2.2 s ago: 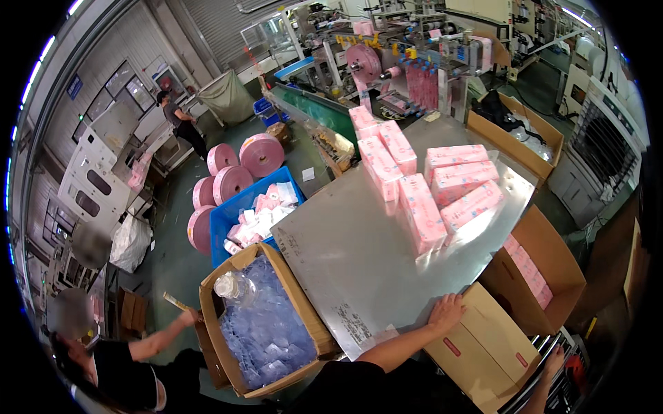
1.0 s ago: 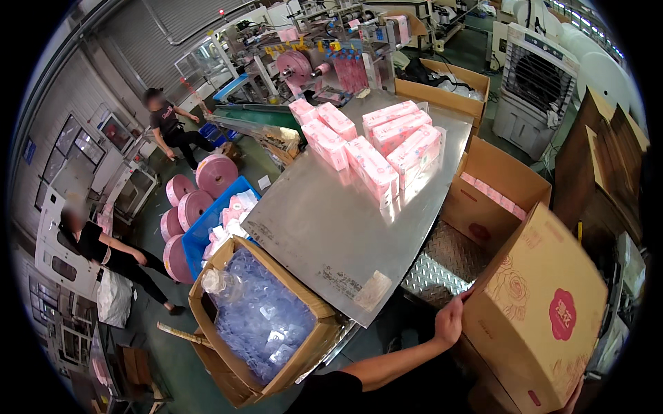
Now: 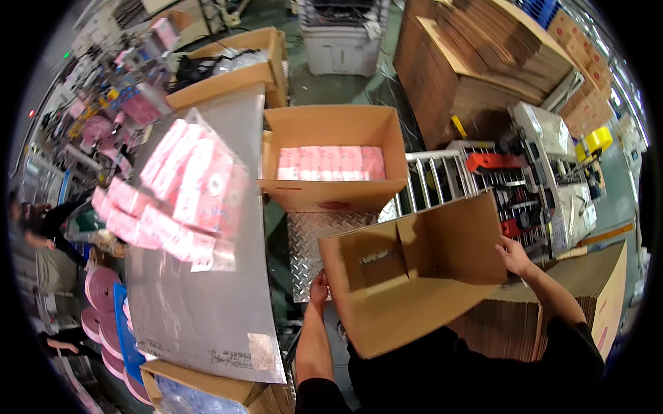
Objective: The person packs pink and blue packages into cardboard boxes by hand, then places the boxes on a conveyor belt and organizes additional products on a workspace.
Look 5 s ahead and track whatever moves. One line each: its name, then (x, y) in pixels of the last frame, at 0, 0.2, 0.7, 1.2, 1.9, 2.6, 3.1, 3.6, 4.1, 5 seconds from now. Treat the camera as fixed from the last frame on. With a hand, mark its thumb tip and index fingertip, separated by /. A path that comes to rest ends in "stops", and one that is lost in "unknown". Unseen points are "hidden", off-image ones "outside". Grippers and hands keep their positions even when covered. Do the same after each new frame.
empty cardboard box: (412, 269) (407, 258) (391, 246) (405, 263) (470, 240) (482, 221) (484, 218) (480, 203) (473, 149) (434, 139)
cardboard box holding pink packages: (331, 160) (331, 160) (331, 160) (331, 160) (331, 160) (350, 165) (360, 254) (353, 285) (367, 283) (361, 283)
left hand: (340, 269)/(340, 263) (319, 253)/(332, 254) (300, 253)/(301, 253) (336, 271)/(317, 256) (392, 287)/(370, 280) (322, 206)/(327, 194) (324, 281)/(324, 281) (334, 336)/(333, 336) (379, 316)/(377, 293) (348, 145)/(338, 125)
right hand: (503, 260)/(502, 246) (477, 269)/(481, 255) (474, 257)/(474, 250) (488, 277)/(489, 266) (521, 227)/(531, 208) (508, 240)/(504, 238) (520, 230)/(516, 226) (518, 201)/(514, 197) (499, 166)/(496, 167) (462, 181)/(456, 180)

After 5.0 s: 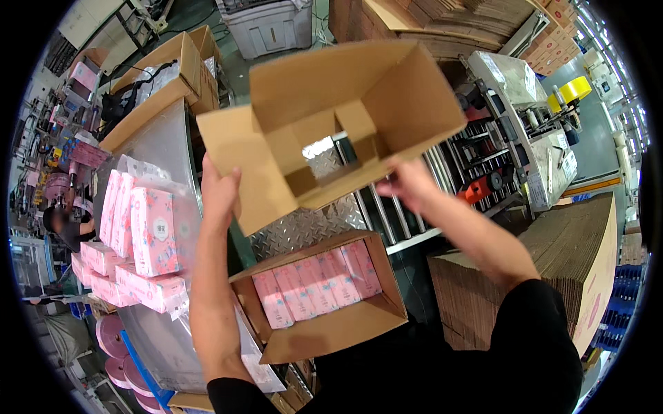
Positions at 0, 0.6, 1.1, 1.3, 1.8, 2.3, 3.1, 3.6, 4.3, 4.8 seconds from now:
empty cardboard box: (331, 129) (294, 179) (273, 189) stops
clear plastic adhesive hook: hidden hidden hidden hidden hidden hidden outside (215, 393) (248, 348) (296, 329)
clear plastic adhesive hook: hidden hidden hidden hidden hidden hidden outside (209, 395) (197, 342) (266, 323)
left hand: (237, 169)/(221, 147) (250, 216)/(231, 206) (259, 316)/(258, 311) (299, 325)/(295, 320) (274, 321)/(266, 310) (278, 413)/outside outside (208, 401)/(212, 396) (197, 349)/(199, 347) (255, 339)/(258, 338)
right hand: (387, 161)/(380, 159) (302, 220)/(303, 213) (299, 299)/(297, 295) (296, 306)/(292, 298) (333, 282)/(324, 274) (327, 299)/(329, 295) (271, 332)/(263, 327) (224, 401)/(212, 390) (257, 333)/(240, 321) (306, 326)/(302, 317)

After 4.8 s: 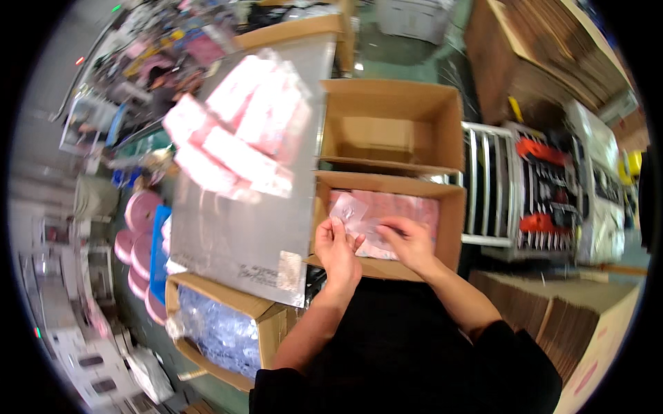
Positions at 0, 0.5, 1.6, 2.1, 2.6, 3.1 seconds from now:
pink and blue tissue package: (207, 171) (207, 171) (205, 201) (200, 224) (202, 225) (192, 245)
pink and blue tissue package: (246, 160) (246, 160) (229, 179) (225, 202) (223, 204) (210, 231)
pink and blue tissue package: (271, 107) (271, 107) (263, 117) (227, 176) stops
pink and blue tissue package: (246, 93) (246, 93) (246, 93) (252, 99) (282, 117) (250, 194)
pink and blue tissue package: (229, 85) (229, 85) (229, 85) (233, 91) (264, 92) (255, 164)
left hand: (329, 222)/(331, 223) (244, 359)/(245, 361) (237, 191)/(222, 176) (235, 213)/(221, 201) (236, 214)/(221, 201) (281, 244)/(265, 202)
right hand: (382, 230)/(382, 221) (412, 229)/(416, 224) (276, 130)/(256, 121) (235, 93)/(220, 75) (259, 94)/(277, 84) (245, 164)/(275, 150)

